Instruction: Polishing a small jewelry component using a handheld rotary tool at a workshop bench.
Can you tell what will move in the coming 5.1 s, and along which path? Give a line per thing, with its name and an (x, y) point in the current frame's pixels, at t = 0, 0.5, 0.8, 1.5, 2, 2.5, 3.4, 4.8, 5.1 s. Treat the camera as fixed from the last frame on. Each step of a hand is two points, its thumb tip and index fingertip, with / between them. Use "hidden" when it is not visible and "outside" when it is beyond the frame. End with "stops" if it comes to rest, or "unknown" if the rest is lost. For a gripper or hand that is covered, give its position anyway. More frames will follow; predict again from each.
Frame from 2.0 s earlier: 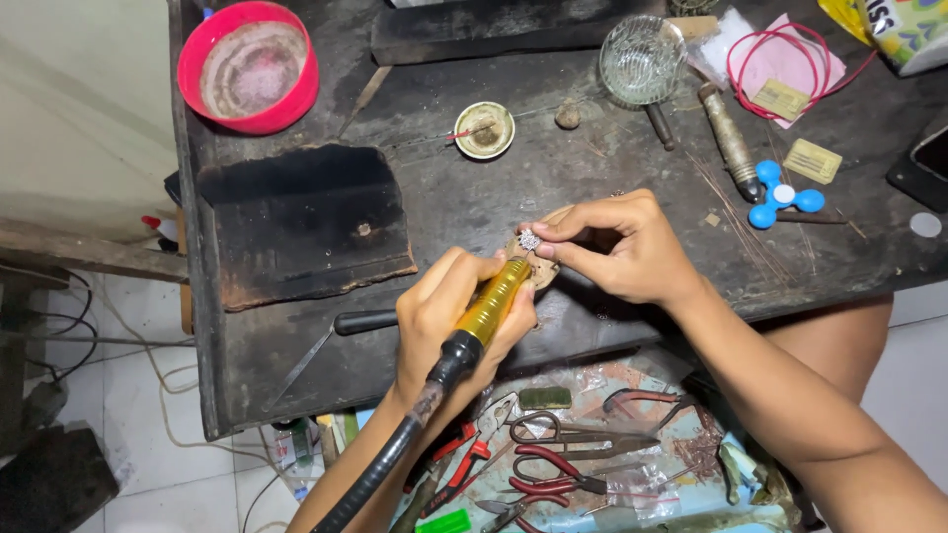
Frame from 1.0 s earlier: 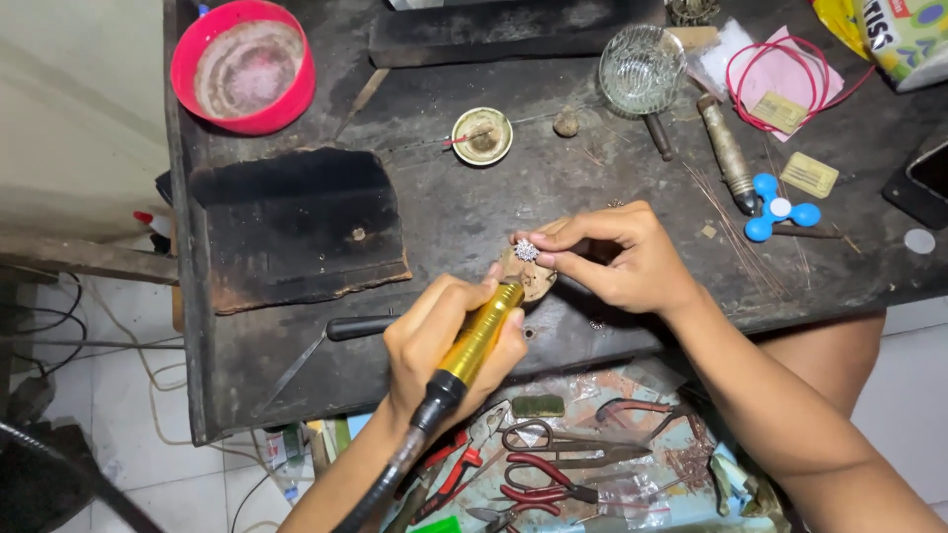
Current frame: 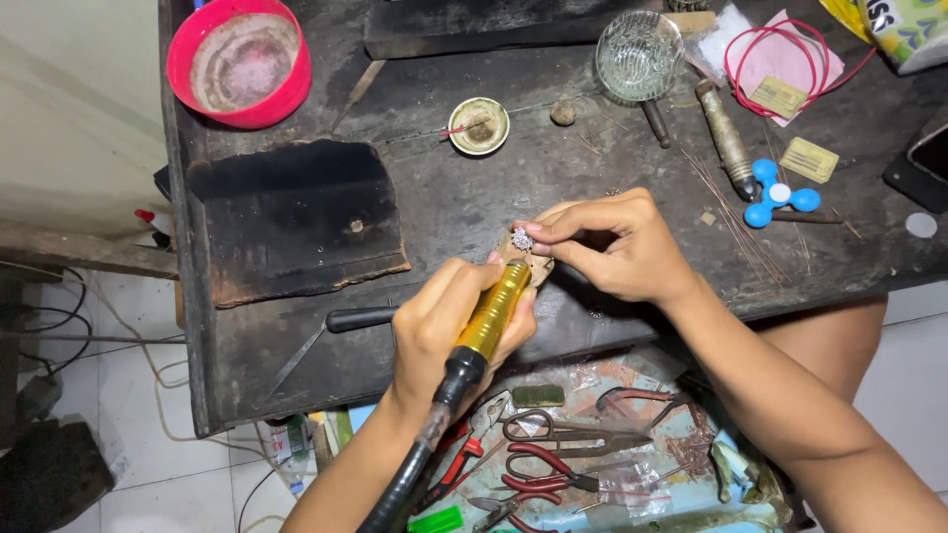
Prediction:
gold rotary tool handpiece: (492, 314) (497, 307) (451, 307) (445, 296) (445, 293) (448, 293) (485, 293) (477, 300) (499, 304)
left hand: (521, 286)/(505, 283) (524, 284)/(508, 280) (494, 283)/(473, 271) (484, 273)/(464, 263) (486, 272)/(466, 262) (489, 269)/(467, 259) (513, 266)/(494, 260) (513, 277)/(489, 268) (523, 278)/(506, 271)
right hand: (535, 243)/(538, 246) (535, 244)/(537, 243) (531, 247)/(528, 230) (523, 248)/(522, 214) (521, 245)/(525, 225) (520, 244)/(527, 233) (518, 241)/(522, 236) stops

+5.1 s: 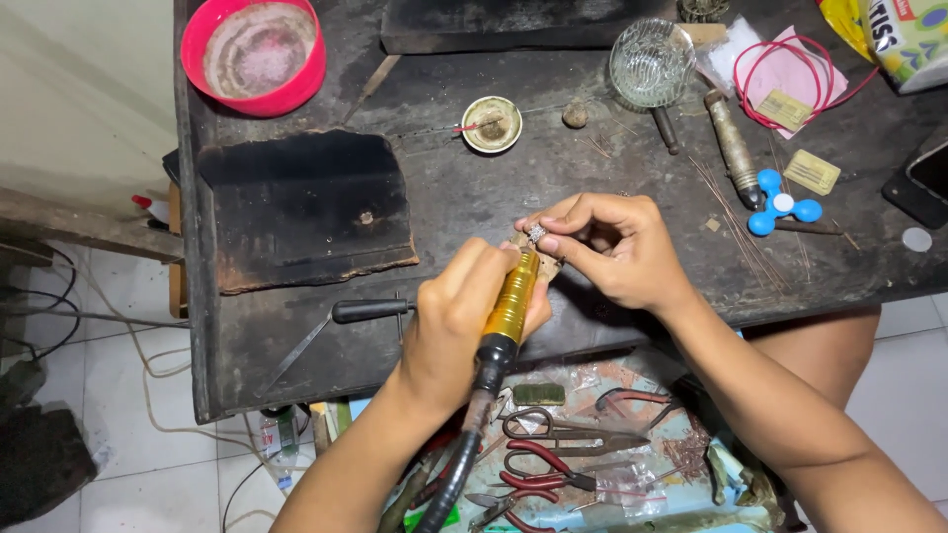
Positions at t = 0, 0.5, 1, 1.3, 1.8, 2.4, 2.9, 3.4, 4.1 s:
gold rotary tool handpiece: (511, 299) (473, 292) (474, 295) (476, 299) (475, 296) (479, 294) (498, 283) (476, 303) (478, 302)
left hand: (535, 274)/(520, 266) (509, 276)/(488, 261) (511, 278)/(488, 267) (511, 278)/(489, 269) (514, 276)/(491, 267) (517, 276)/(496, 263) (529, 264)/(507, 260) (513, 279)/(493, 271) (514, 285)/(494, 273)
right hand: (531, 239)/(539, 240) (536, 242)/(542, 230) (536, 242)/(543, 233) (532, 244)/(540, 237) (534, 242)/(546, 239) (535, 242)/(549, 245) stops

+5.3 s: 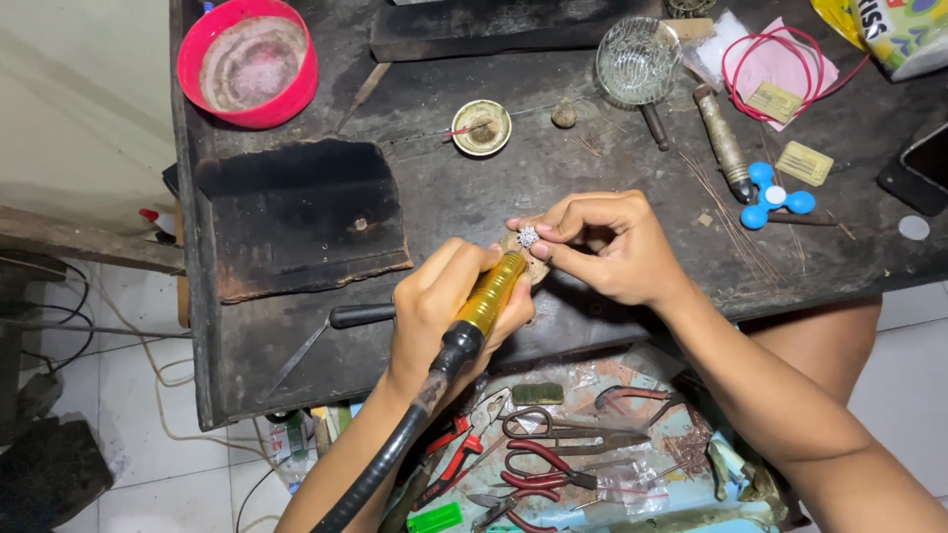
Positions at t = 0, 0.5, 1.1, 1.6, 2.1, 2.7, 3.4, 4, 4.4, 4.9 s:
gold rotary tool handpiece: (490, 295) (503, 288) (472, 304) (475, 305) (478, 296) (486, 273) (446, 290) (450, 280) (451, 280) (468, 282)
left hand: (519, 269)/(499, 271) (526, 270)/(505, 265) (509, 284)/(486, 275) (512, 285)/(489, 276) (515, 276)/(493, 270) (521, 256)/(493, 261) (488, 267)/(469, 259) (490, 260)/(473, 246) (494, 261)/(472, 246) (506, 262)/(487, 248)
right hand: (529, 246)/(550, 255) (525, 244)/(546, 253) (531, 244)/(544, 242) (530, 249)/(536, 236) (530, 250)/(538, 239) (530, 250)/(537, 240) (536, 236)/(529, 213) (526, 243)/(535, 222) (524, 243)/(537, 233) (523, 241)/(539, 240)

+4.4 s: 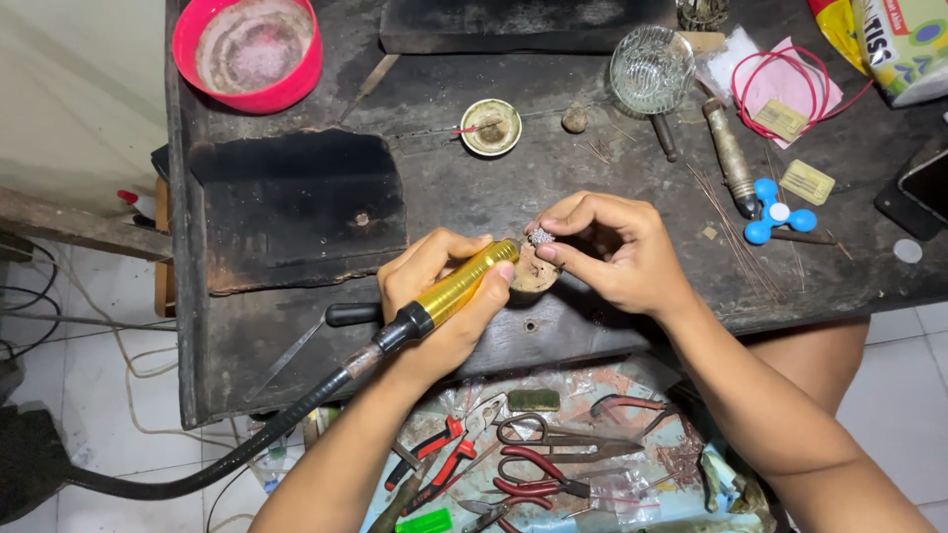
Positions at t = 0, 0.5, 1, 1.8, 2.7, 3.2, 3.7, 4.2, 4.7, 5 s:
gold rotary tool handpiece: (461, 283) (479, 287) (467, 285) (458, 285) (489, 300) (472, 296) (474, 295) (500, 306) (481, 310) (482, 309)
left hand: (506, 266)/(484, 249) (519, 267)/(501, 253) (515, 266)/(495, 252) (505, 267)/(484, 252) (524, 278)/(507, 266) (516, 278)/(490, 270) (518, 277)/(490, 269) (531, 278)/(517, 272) (525, 288)/(503, 275) (524, 289)/(505, 275)
right hand: (536, 248)/(549, 239) (535, 246)/(551, 247) (536, 246)/(554, 246) (539, 248)/(560, 250) (537, 248)/(560, 249) (545, 249)/(564, 246) (542, 249)/(564, 250) (541, 250)/(565, 253) (540, 254)/(543, 229) (545, 251)/(550, 233)

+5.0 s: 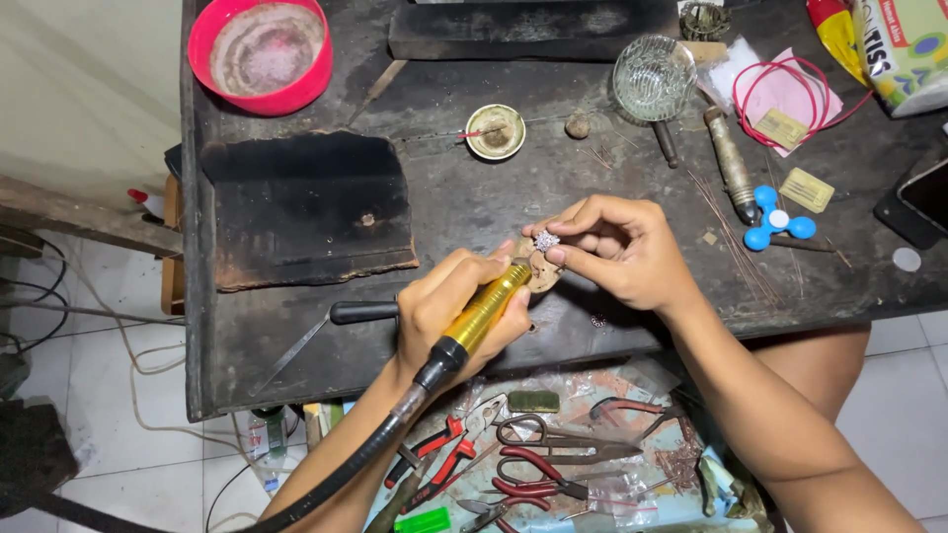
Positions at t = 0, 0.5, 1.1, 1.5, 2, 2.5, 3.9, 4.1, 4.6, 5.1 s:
gold rotary tool handpiece: (484, 308) (487, 307) (491, 308) (469, 310) (503, 323) stops
silver flower cluster ring: (545, 240) (545, 240) (546, 242) (619, 288) (615, 329) (618, 332) (618, 335) stops
left hand: (526, 289)/(507, 275) (529, 287)/(511, 273) (531, 289)/(513, 273) (512, 286)/(499, 269) (542, 300)/(523, 281) (544, 297)/(525, 277) stops
right hand: (547, 253)/(552, 235) (542, 253)/(551, 243) (544, 253)/(547, 237) (608, 312)/(622, 273) (609, 358)/(642, 303) (619, 363)/(654, 296) (612, 367)/(630, 318) (612, 366)/(625, 317) (610, 366)/(618, 311) (609, 378)/(614, 329)

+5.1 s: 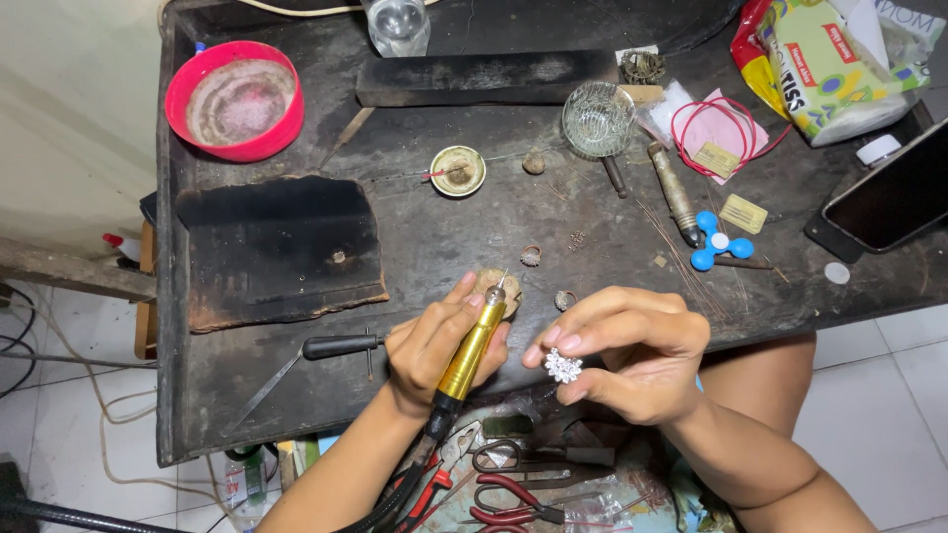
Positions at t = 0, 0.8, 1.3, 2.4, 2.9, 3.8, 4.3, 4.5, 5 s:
silver flower cluster ring: (563, 366) (566, 364) (563, 358) (560, 368) (559, 364) (587, 266) (549, 249) (535, 239) (526, 250)
right hand: (557, 400)/(560, 354) (558, 423)/(562, 356) (552, 407)/(568, 342) (543, 397)/(574, 353) (539, 392)/(574, 348) (579, 278)/(581, 252) (547, 254)/(539, 236) (534, 245)/(524, 229) (531, 251)/(516, 242)

